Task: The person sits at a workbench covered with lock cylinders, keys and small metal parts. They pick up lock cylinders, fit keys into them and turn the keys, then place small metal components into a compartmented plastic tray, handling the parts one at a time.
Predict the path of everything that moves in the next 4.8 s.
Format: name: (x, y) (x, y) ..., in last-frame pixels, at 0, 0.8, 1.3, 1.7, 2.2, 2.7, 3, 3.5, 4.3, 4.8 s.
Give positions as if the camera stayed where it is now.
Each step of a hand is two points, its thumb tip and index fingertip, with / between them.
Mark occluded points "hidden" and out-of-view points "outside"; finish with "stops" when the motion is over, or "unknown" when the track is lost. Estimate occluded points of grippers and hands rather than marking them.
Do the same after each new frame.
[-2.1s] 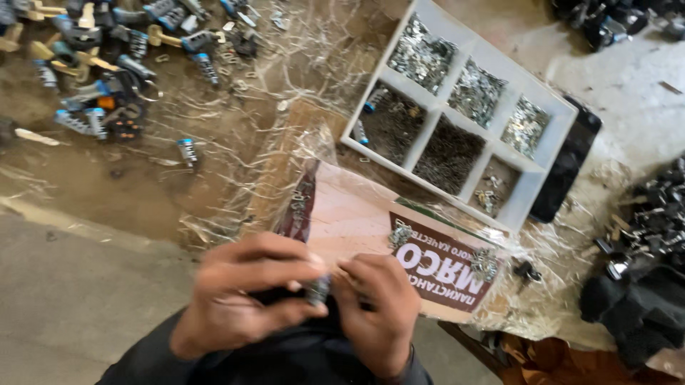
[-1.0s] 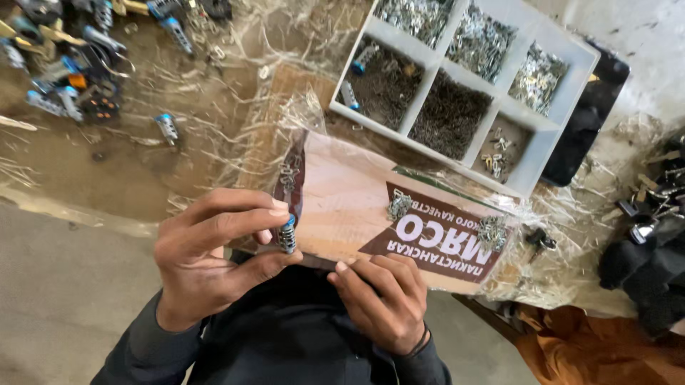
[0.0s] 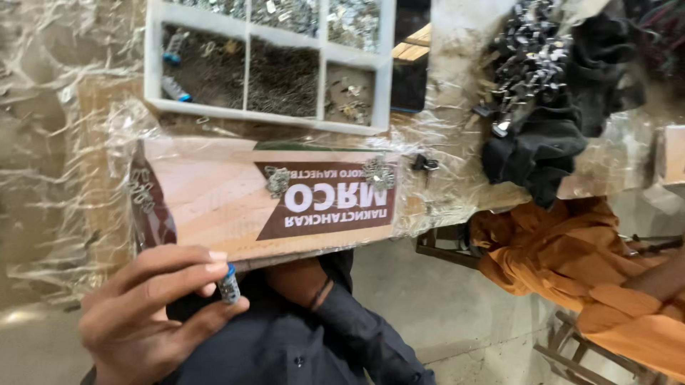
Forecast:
silver lock cylinder with blue cap: (228, 283) (294, 272) (304, 272) (318, 271) (329, 265) (345, 266) (342, 268) (336, 265) (331, 266) (325, 262)
left hand: (240, 297)/(215, 262) (295, 289)/(290, 255) (303, 288)/(297, 252) (316, 281)/(315, 250) (328, 284)/(326, 247) (341, 284)/(344, 248) (338, 287)/(341, 247) (330, 282)/(337, 244) (327, 288)/(332, 246) (323, 283)/(326, 240)
right hand: (260, 260)/(254, 239) (322, 292)/(327, 276) (319, 277)/(320, 274) (333, 276)/(335, 258) (334, 250)/(387, 199) (355, 273)/(369, 268) (348, 275)/(368, 271) (347, 270)/(353, 267) (351, 238)/(366, 220) (333, 250)/(359, 215)

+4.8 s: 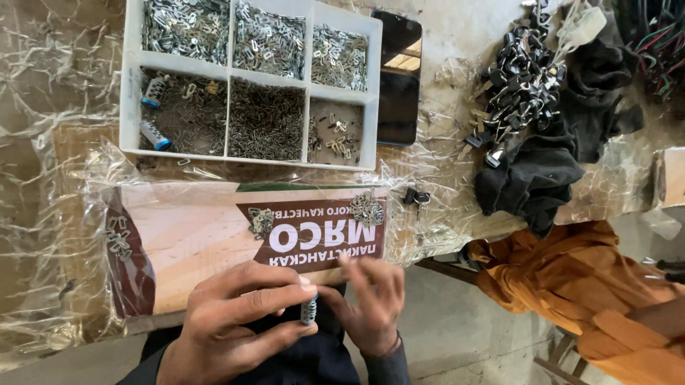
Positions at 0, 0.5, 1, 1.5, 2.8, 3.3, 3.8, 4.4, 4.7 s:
silver lock cylinder with blue cap: (308, 310) (315, 314) (314, 316) (324, 301) (291, 294) (271, 280) hidden hidden hidden
black-headed keys on ring: (416, 198) (416, 198) (416, 198) (416, 198) (322, 288) (307, 267) hidden hidden hidden
left hand: (306, 330)/(309, 288) (313, 334)/(313, 295) (306, 333)/(310, 295) (301, 324)/(316, 296) (274, 308)/(279, 292) (251, 299)/(237, 280) (206, 267)/(197, 254) (242, 259)/(231, 241) (287, 257)/(277, 238)
right hand: (321, 285)/(347, 251) (345, 325)/(355, 322) (324, 321)/(331, 319) (342, 298)/(349, 293) (316, 301)/(322, 280) (299, 279)/(295, 258) (396, 175)/(429, 146) (497, 76)/(513, 60) (526, 94)/(543, 80)

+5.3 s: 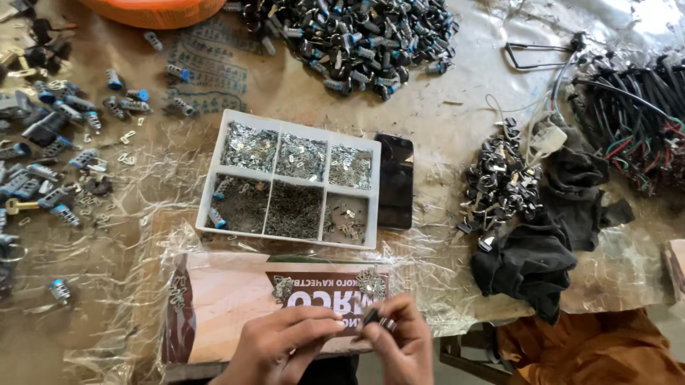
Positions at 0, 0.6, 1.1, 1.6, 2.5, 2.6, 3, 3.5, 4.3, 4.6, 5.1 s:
silver lock cylinder with blue cap: (223, 188) (265, 247) (305, 302) (308, 271) (289, 208) (288, 209) (289, 211) (285, 210) (278, 204) (279, 202) (282, 208)
black-headed keys on ring: (374, 320) (425, 245) (430, 258) stops
left hand: (320, 337)/(334, 323) (224, 208)/(228, 191) (285, 324)/(309, 302) (305, 279)/(303, 240) (297, 227)/(278, 196) (296, 227)/(277, 196) (296, 225)/(280, 199) (291, 224)/(277, 199) (289, 219)/(269, 191) (289, 221)/(268, 192) (292, 222)/(273, 195)
right hand: (367, 326)/(380, 318) (424, 254)/(426, 246) (343, 337)/(357, 295) (317, 278)/(320, 269) (306, 218)/(308, 215) (306, 216)/(306, 216) (305, 212)/(307, 212) (312, 217)/(314, 214) (303, 200)/(307, 192) (312, 204)/(314, 212) (306, 214)/(309, 212)

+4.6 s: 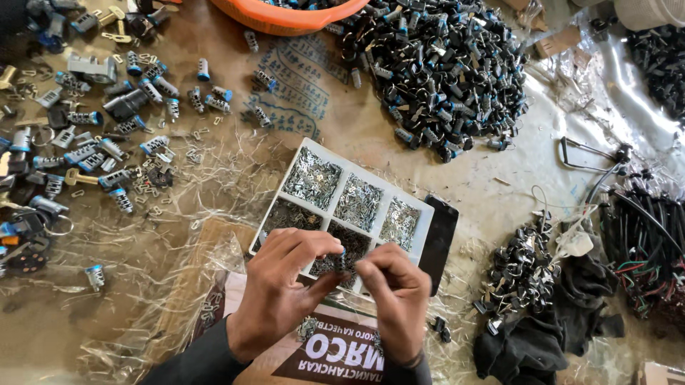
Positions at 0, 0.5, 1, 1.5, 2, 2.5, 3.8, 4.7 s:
right hand: (359, 259)/(357, 265) (352, 268)/(354, 265) (349, 251)/(352, 239) (352, 269)/(349, 266) (351, 270)/(347, 267) (354, 272)/(354, 266) (343, 247)/(348, 244) (344, 267)/(351, 263)

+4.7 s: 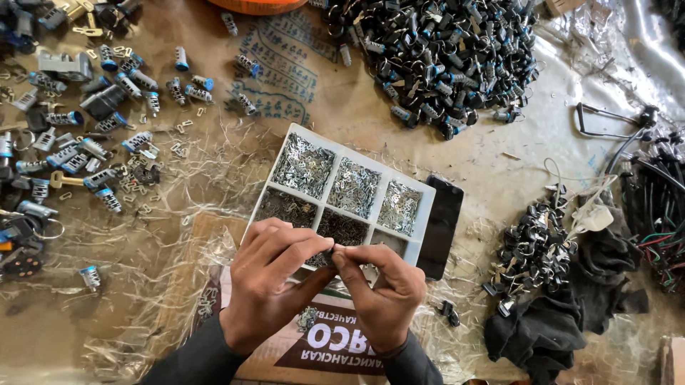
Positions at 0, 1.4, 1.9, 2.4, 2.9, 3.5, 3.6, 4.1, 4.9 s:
silver lock cylinder with blue cap: (330, 257) (331, 254) (331, 253) (333, 254) (330, 252) (328, 257) (329, 257) (326, 269) (307, 309)
left hand: (332, 264)/(324, 240) (330, 263)/(324, 236) (329, 260)/(328, 236) (327, 259)/(333, 238) (330, 264)/(325, 234) (332, 266)/(321, 238) (333, 268)/(320, 238) (325, 275)/(322, 254) (317, 329)/(302, 288)
right hand: (341, 254)/(348, 249) (344, 251)/(340, 246) (344, 255)/(344, 244) (343, 259)/(345, 246) (357, 242)/(355, 243) (350, 258)/(359, 246) (349, 258)/(359, 247) (328, 283)/(344, 267) (370, 368)/(389, 357)

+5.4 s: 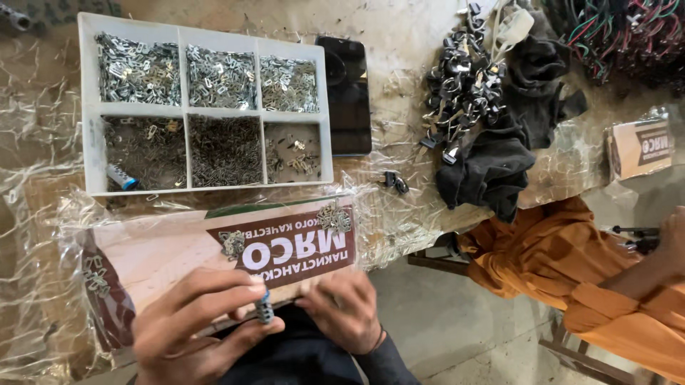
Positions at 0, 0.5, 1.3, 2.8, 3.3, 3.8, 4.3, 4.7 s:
silver lock cylinder with blue cap: (264, 306) (291, 303) (284, 312) (155, 315) (94, 326) (226, 324) (240, 318) (247, 315)
left hand: (279, 322)/(256, 289) (293, 322)/(288, 285) (284, 332)/(276, 295) (171, 331)/(131, 304) (117, 335)/(61, 316) (236, 340)/(217, 305) (249, 338)/(228, 301) (256, 334)/(233, 298)
right hand: (305, 300)/(306, 281) (319, 288)/(326, 282) (303, 295)/(310, 299) (213, 312)/(205, 286) (171, 323)/(167, 261) (281, 304)/(283, 292) (272, 315)/(277, 302) (281, 313)/(281, 305)

